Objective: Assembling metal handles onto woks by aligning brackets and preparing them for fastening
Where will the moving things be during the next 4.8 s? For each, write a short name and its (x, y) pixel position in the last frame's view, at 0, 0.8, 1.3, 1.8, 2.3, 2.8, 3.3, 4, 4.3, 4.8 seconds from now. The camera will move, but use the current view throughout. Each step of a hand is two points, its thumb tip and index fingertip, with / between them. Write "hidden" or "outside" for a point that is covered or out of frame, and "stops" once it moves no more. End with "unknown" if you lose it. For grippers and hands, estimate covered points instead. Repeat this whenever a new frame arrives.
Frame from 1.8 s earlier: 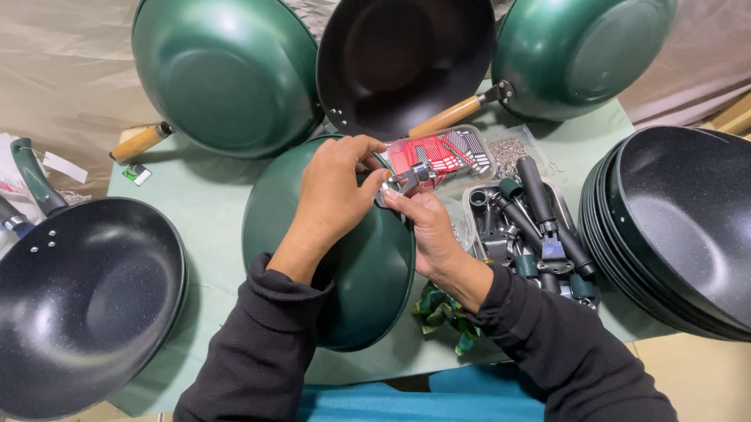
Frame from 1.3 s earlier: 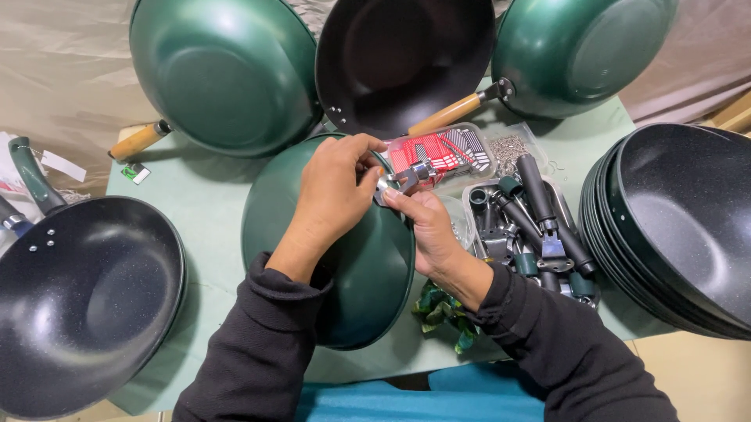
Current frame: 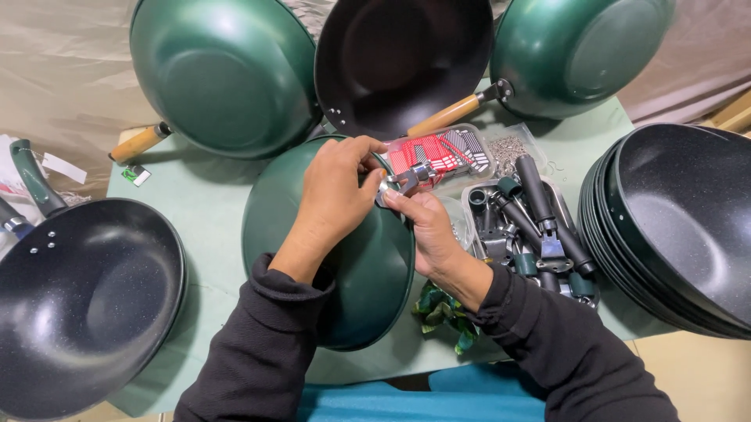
green wok without handle: (330, 246) (329, 248) (326, 251) (328, 250) (325, 252) (323, 252) (323, 251) (321, 253) (311, 251) (285, 251)
shiny metal handle bracket: (404, 182) (402, 184) (399, 187) (402, 187) (398, 190) (398, 191) (396, 190) (392, 189) (376, 184) (329, 176)
left hand: (376, 174)/(385, 152) (376, 177)/(386, 154) (371, 178)/(385, 162) (377, 180)/(383, 167) (374, 182)/(383, 172) (374, 181)/(381, 167) (368, 177)/(379, 166) (368, 181)/(378, 168) (349, 182)/(358, 170) (306, 185)/(302, 190)
right hand: (386, 196)/(384, 196) (382, 195)/(380, 195) (381, 201)/(381, 199) (383, 195)/(381, 193) (384, 201)/(381, 203) (382, 200)/(380, 202) (384, 204)/(382, 205) (378, 199)/(375, 201) (356, 194)/(355, 189) (308, 226)/(310, 193)

